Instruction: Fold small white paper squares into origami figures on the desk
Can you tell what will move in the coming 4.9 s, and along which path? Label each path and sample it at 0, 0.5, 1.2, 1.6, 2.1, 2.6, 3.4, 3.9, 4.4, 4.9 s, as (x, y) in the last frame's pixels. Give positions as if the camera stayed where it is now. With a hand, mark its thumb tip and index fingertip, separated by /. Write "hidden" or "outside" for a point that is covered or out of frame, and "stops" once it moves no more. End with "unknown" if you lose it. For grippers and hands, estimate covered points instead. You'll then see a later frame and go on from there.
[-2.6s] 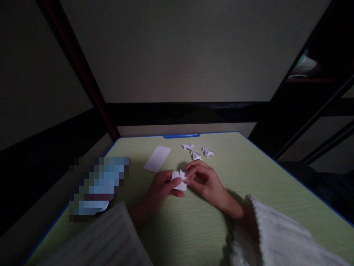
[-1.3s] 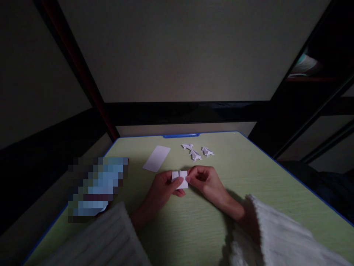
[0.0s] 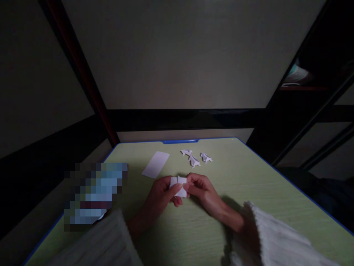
right hand: (183, 186)/(189, 192) (184, 183)/(188, 193) (185, 180)/(192, 188) (181, 186)/(188, 196) (182, 186)/(184, 185) (184, 184)/(188, 178) (182, 187)/(184, 188) (183, 187)/(184, 191) (181, 187)/(184, 182) (180, 188)/(186, 187)

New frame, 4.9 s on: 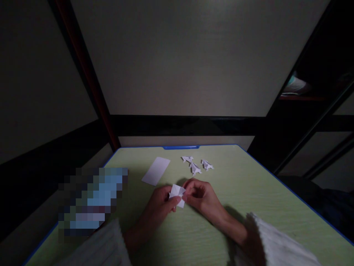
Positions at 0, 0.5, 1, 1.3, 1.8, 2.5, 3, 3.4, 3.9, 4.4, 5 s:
right hand: (181, 197)/(187, 196) (182, 198)/(181, 197) (184, 198)/(182, 201) (183, 198)/(183, 199) (183, 200)/(193, 204) (182, 199)/(190, 206) (182, 194)/(190, 198) (184, 196)/(188, 200) (183, 198)/(189, 201) (181, 198)/(185, 202) (185, 191)/(190, 201)

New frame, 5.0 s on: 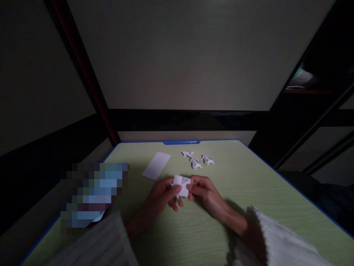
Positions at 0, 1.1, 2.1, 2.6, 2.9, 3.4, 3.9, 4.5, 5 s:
partly folded white origami paper: (181, 186) (177, 190) (181, 189) (181, 191) (181, 189) (182, 189) (179, 192) (180, 195) (181, 194)
left hand: (184, 187)/(185, 190) (183, 190)/(183, 193) (176, 184)/(175, 183) (155, 177)/(147, 166) (162, 174)/(164, 175) (183, 188)/(182, 195) (182, 191)/(182, 195) (182, 194)/(181, 200) (182, 193)/(182, 200)
right hand: (185, 186)/(190, 195) (180, 192)/(187, 198) (185, 186)/(188, 182) (185, 186)/(188, 183) (187, 185)/(189, 183) (185, 187)/(189, 183) (188, 188)/(190, 184) (181, 192)/(186, 196) (183, 188)/(187, 196)

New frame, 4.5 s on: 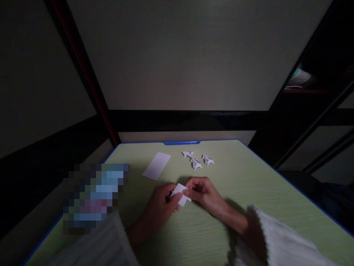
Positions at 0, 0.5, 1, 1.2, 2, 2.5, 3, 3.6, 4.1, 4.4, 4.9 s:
left hand: (183, 193)/(182, 200) (183, 193)/(183, 200) (186, 197)/(187, 199) (182, 190)/(182, 192) (179, 189)/(181, 193) (182, 194)/(182, 196) (183, 191)/(182, 196) (184, 195)/(182, 194) (182, 190)/(181, 195) (182, 190)/(181, 195) (186, 194)/(184, 199)
right hand: (182, 192)/(187, 196) (184, 188)/(188, 196) (185, 185)/(189, 195) (184, 183)/(186, 190) (184, 189)/(182, 190) (183, 186)/(186, 190) (183, 185)/(186, 189) (184, 185)/(186, 189) (183, 186)/(186, 190) (181, 188)/(185, 193) (184, 194)/(187, 201)

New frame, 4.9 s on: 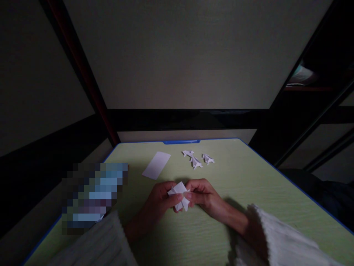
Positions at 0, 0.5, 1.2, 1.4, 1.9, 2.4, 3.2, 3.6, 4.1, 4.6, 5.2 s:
partly folded white origami paper: (180, 196) (178, 195) (178, 187) (180, 187) (182, 196) (178, 184) (175, 180) (177, 185) stops
left hand: (185, 194)/(184, 199) (184, 194)/(183, 199) (182, 186)/(180, 188) (179, 182)/(178, 189) (183, 191)/(177, 199) (177, 179)/(175, 188) (176, 180)/(174, 181) (178, 184)/(176, 185) (178, 186)/(175, 189) (179, 189)/(178, 192) (183, 193)/(183, 189)
right hand: (184, 194)/(187, 201) (181, 195)/(184, 202) (179, 197)/(184, 196) (180, 195)/(183, 194) (179, 198)/(177, 205) (180, 190)/(183, 190) (185, 189)/(175, 185) (181, 194)/(178, 192) (180, 199)/(179, 198) (180, 193)/(179, 195) (180, 189)/(185, 192)

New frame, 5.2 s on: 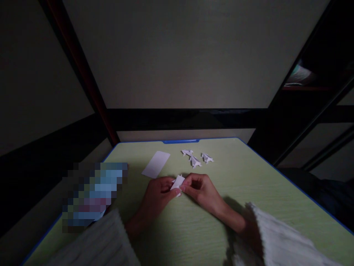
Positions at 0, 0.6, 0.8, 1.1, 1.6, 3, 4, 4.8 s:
left hand: (182, 191)/(182, 188) (181, 189)/(179, 182) (180, 190)/(179, 183) (182, 191)/(180, 183) (181, 193)/(178, 179) (180, 188)/(180, 190) (180, 187)/(181, 191) (182, 192)/(181, 195)
right hand: (179, 187)/(184, 190) (180, 185)/(186, 191) (180, 185)/(187, 192) (179, 186)/(189, 192) (179, 190)/(186, 195) (181, 185)/(183, 189) (179, 192)/(180, 197) (178, 190)/(183, 183)

